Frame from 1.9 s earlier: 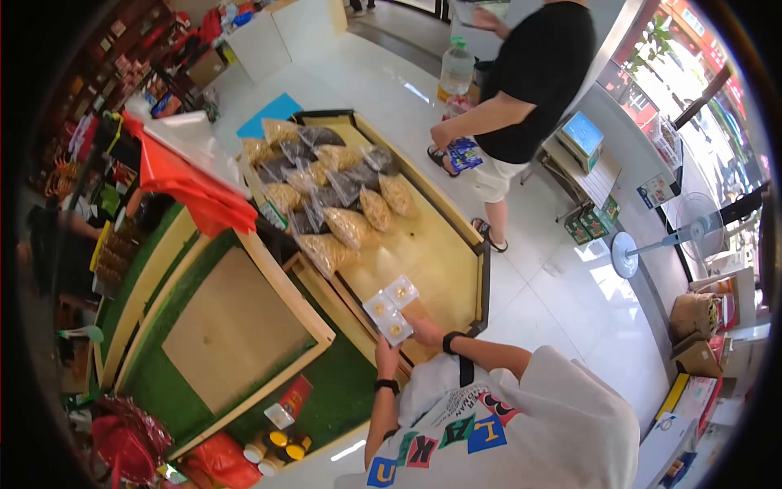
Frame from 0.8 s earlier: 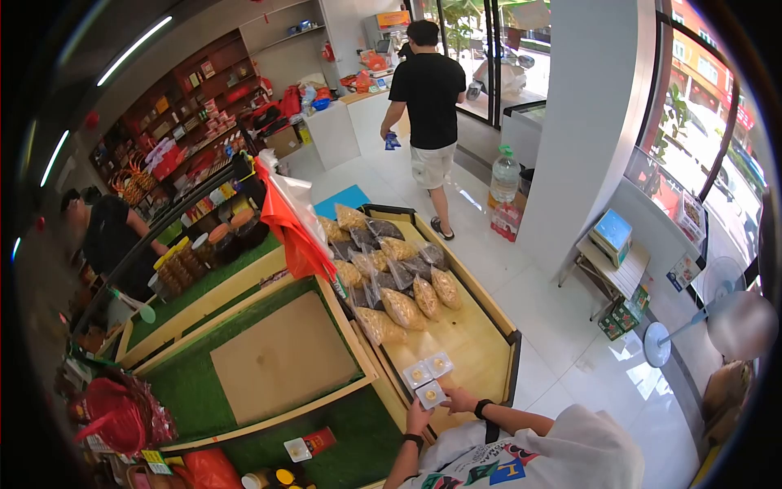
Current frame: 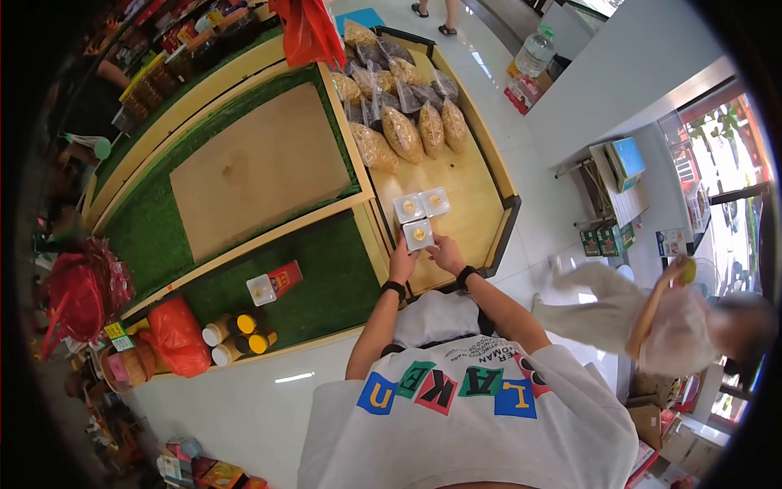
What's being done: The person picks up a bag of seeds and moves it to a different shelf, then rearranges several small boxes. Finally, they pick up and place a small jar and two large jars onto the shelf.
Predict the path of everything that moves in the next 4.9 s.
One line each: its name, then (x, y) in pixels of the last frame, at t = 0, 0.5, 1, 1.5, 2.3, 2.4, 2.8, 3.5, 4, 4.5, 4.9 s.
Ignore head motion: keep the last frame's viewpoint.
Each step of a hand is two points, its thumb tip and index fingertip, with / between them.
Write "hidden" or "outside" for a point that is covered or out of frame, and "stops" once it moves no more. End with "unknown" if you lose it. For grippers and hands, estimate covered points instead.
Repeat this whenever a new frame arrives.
small red box with silver top: (272, 285) (272, 285) (272, 285) (272, 285) (272, 285) (272, 285) (272, 285) (272, 289) (282, 284) (318, 298) (395, 301)
left hand: (419, 249)/(407, 229) (418, 250)/(409, 236) (415, 250)/(410, 239) (413, 247)/(406, 236) (413, 255)/(406, 241) (403, 262)/(398, 249) (325, 323)/(320, 313) (275, 298)/(263, 294) (285, 299)/(265, 278) (320, 317)/(303, 300) (394, 319)/(381, 297)
right hand: (426, 247)/(425, 236) (426, 247)/(424, 235) (425, 248)/(426, 238) (426, 246)/(426, 234) (431, 249)/(434, 236) (436, 260)/(438, 251) (394, 307)/(390, 299) (273, 305)/(271, 263) (284, 300)/(286, 268) (322, 318)/(319, 283) (399, 317)/(395, 278)

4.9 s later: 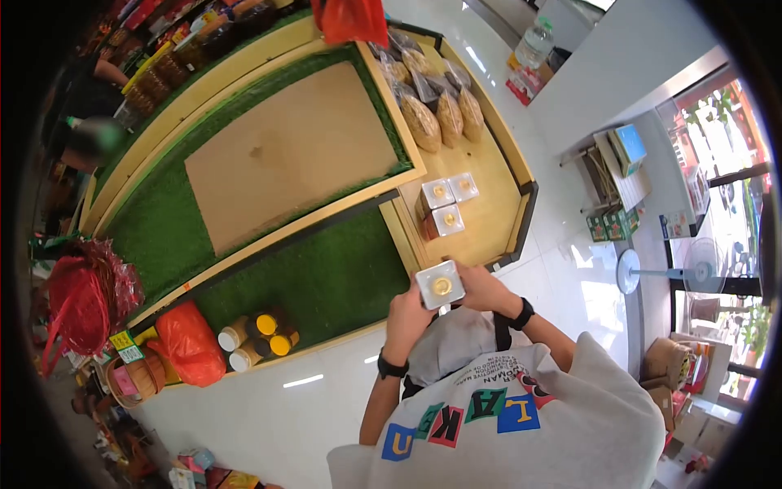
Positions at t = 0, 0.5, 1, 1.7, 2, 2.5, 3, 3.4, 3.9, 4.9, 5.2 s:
small red box with silver top: (440, 285) (509, 243) (489, 224) (474, 214) stops
left hand: (442, 302)/(426, 281) (511, 258)/(505, 239) (495, 235)/(488, 231) (488, 229)/(472, 214) (484, 234)/(472, 220) (483, 244)/(474, 233) (453, 227)/(448, 226) (457, 237)/(451, 236) (458, 294)/(449, 277) (295, 432)/(285, 422) (276, 401)/(269, 390)
right hand: (448, 300)/(442, 260) (514, 260)/(517, 221) (496, 239)/(497, 209) (482, 227)/(482, 200) (478, 229)/(479, 208) (477, 226)/(476, 215) (473, 228)/(473, 206) (477, 229)/(477, 207) (497, 261)/(498, 264) (367, 367)/(361, 371) (323, 358)/(315, 358)

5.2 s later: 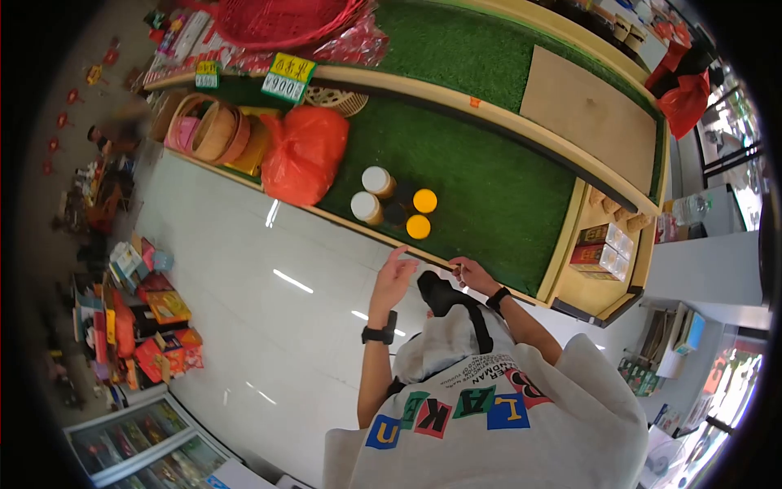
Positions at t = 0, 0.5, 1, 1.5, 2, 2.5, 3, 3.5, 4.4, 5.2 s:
small jar with yellow lid: (424, 202) (424, 202) (423, 204) (432, 202) (464, 184) (573, 172) (656, 134) (652, 119) (651, 126) (623, 106)
left hand: (412, 264)/(406, 249) (422, 234)/(418, 212) (424, 219)/(420, 210) (418, 215)/(427, 202) (441, 198)/(460, 163) (551, 183)/(565, 139) (642, 143)/(651, 113) (644, 134)/(651, 110) (634, 142)/(642, 111) (611, 115)/(615, 90)
right hand: (459, 270)/(450, 264) (435, 246)/(436, 239) (422, 225)/(432, 217) (424, 214)/(443, 195) (443, 196)/(463, 204) (555, 190)/(580, 171) (643, 150)/(664, 140) (648, 135)/(661, 128) (648, 130)/(660, 128) (615, 112)/(629, 106)

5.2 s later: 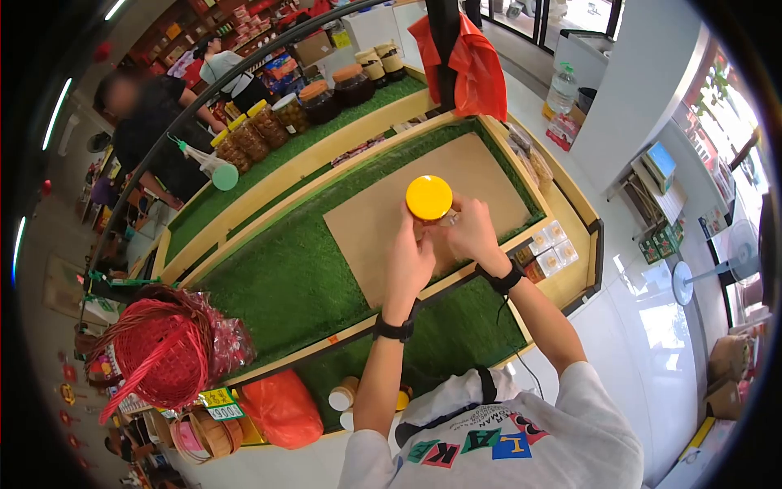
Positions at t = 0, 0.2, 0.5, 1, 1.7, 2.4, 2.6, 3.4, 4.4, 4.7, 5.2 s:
small jar with yellow lid: (429, 202) (432, 208) (415, 216) stops
large honey jar with white lid: (343, 395) (343, 395) (343, 395) (343, 395) (343, 395) (339, 399) (339, 397) (325, 457) (446, 415) (412, 200) (378, 135)
left hand: (427, 235)/(408, 200) (419, 242)/(410, 204) (416, 253)/(393, 211) (404, 281)/(378, 251) (360, 429)/(351, 419) (343, 406)/(330, 384) (343, 406)/(333, 386) (329, 471)/(314, 443) (474, 455)/(389, 374) (420, 276)/(331, 133) (392, 166)/(357, 114)
right hand: (427, 230)/(434, 197) (425, 234)/(433, 201) (417, 240)/(426, 208) (444, 260)/(455, 216) (378, 401)/(372, 396) (351, 398)/(345, 386) (349, 401)/(341, 382) (344, 466)/(317, 442) (485, 443)/(468, 338) (459, 258)/(424, 79) (405, 148)/(383, 105)

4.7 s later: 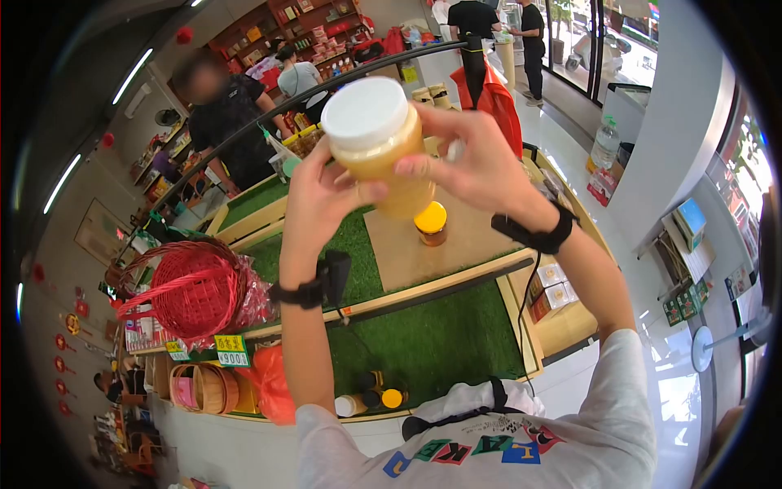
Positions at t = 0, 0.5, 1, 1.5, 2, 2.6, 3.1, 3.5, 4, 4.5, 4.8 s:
large honey jar with white lid: (380, 147) (403, 148) (416, 172) (419, 176) (420, 178) (422, 181) (424, 183) stops
left hand: (386, 189)/(362, 129) (411, 170)/(394, 134) (414, 191)/(407, 165) (416, 197)/(405, 168) (415, 236)/(402, 200) (403, 202)/(412, 193) (406, 200)/(416, 196) (407, 204)/(421, 205) (434, 247)/(427, 221) (435, 242)/(430, 219) (431, 254)/(421, 226)
right hand: (395, 170)/(396, 108) (420, 158)/(411, 130) (432, 182)/(426, 156) (435, 192)/(432, 160) (443, 212)/(450, 175) (446, 186)/(442, 192) (447, 186)/(443, 205) (448, 193)/(442, 213) (442, 252)/(444, 221) (440, 245)/(450, 222) (449, 251)/(457, 231)

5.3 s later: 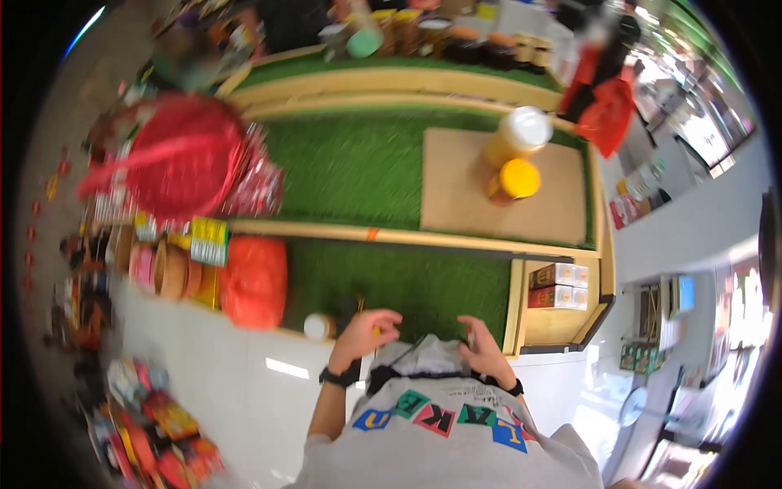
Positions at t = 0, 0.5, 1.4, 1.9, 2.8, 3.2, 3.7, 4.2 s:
large honey jar with white lid: (320, 326) (320, 326) (317, 327) (315, 327) (281, 339) (313, 339) (457, 360) (548, 342)
left hand: (397, 336)/(398, 322) (275, 371)/(268, 349) (326, 335)/(302, 321) (325, 336)/(306, 319) (295, 349)/(272, 324) (326, 361)/(308, 336) (452, 380)/(455, 333) (532, 363)/(548, 308)
right hand: (464, 342)/(465, 320) (409, 315)/(399, 304) (329, 322)/(326, 314) (334, 320)/(328, 312) (294, 352)/(284, 323) (329, 370)/(318, 321) (450, 382)/(470, 342) (530, 367)/(560, 319)

